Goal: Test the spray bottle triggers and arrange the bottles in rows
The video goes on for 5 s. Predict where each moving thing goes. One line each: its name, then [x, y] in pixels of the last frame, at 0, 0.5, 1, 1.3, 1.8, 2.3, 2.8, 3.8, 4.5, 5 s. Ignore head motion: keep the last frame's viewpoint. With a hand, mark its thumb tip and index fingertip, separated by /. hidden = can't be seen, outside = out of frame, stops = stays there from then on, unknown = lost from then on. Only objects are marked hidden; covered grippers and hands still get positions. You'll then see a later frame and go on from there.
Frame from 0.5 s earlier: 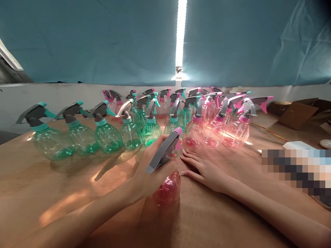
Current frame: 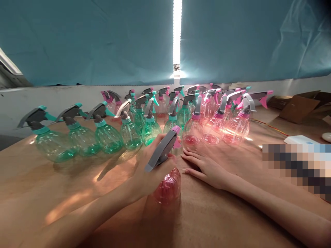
left hand: [170, 157]/[173, 150] [172, 158]/[175, 146] [170, 158]/[174, 147] [170, 158]/[174, 148] [170, 158]/[171, 151] [170, 158]/[171, 151] [171, 157]/[178, 145] [173, 156]/[177, 143] [176, 160]/[180, 140] [171, 161]/[173, 149]

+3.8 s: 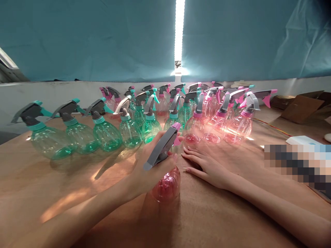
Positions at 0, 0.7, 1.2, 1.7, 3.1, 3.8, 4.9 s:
left hand: [174, 155]/[179, 142] [177, 159]/[181, 139] [172, 160]/[174, 147] [171, 159]/[176, 144] [174, 155]/[175, 136] [172, 156]/[175, 144] [174, 155]/[175, 138]

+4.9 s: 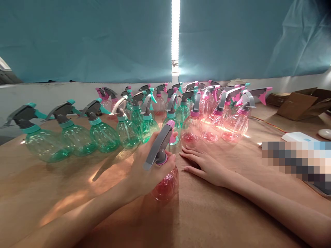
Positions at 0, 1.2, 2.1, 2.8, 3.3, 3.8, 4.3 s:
pink spray bottle: [164, 168] [164, 168] [176, 168] [256, 163] [300, 140] [271, 112] [263, 115]
left hand: [171, 155]/[172, 138] [172, 154]/[172, 140] [176, 152]/[175, 127] [245, 150]/[229, 129] [298, 148]/[264, 117] [240, 143]/[228, 132] [241, 151]/[232, 141]
right hand: [184, 169]/[178, 154] [184, 169]/[179, 154] [184, 174]/[178, 156] [227, 201]/[222, 157] [274, 167]/[264, 141] [261, 123]/[269, 113] [255, 127]/[258, 119]

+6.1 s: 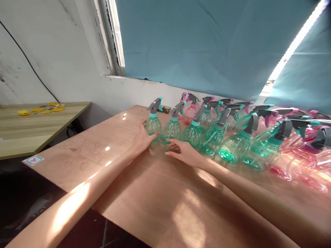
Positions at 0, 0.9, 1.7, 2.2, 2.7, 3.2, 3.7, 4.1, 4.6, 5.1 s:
green spray bottle: [154, 123] [221, 177] [308, 198] [323, 198] [325, 199] [327, 198] [322, 197] stops
left hand: [159, 132]/[147, 120] [236, 208]/[211, 164] outside outside outside outside outside [328, 178]/[330, 170] outside outside
right hand: [166, 154]/[165, 141] [221, 216]/[217, 168] [308, 244]/[283, 174] [296, 215]/[274, 179] [296, 211]/[273, 179] [294, 207]/[272, 179] [295, 202]/[274, 179] stops

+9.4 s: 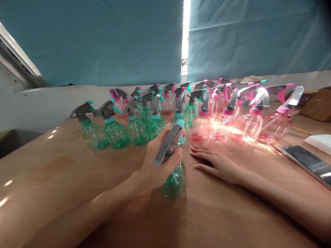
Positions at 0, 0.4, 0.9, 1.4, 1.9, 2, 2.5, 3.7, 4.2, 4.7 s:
left hand: [180, 148]/[185, 139] [181, 147]/[185, 138] [180, 147]/[184, 138] [181, 149]/[183, 141] [180, 149]/[186, 142] [180, 151]/[184, 144] [178, 152]/[182, 149] [179, 147]/[183, 136] stops

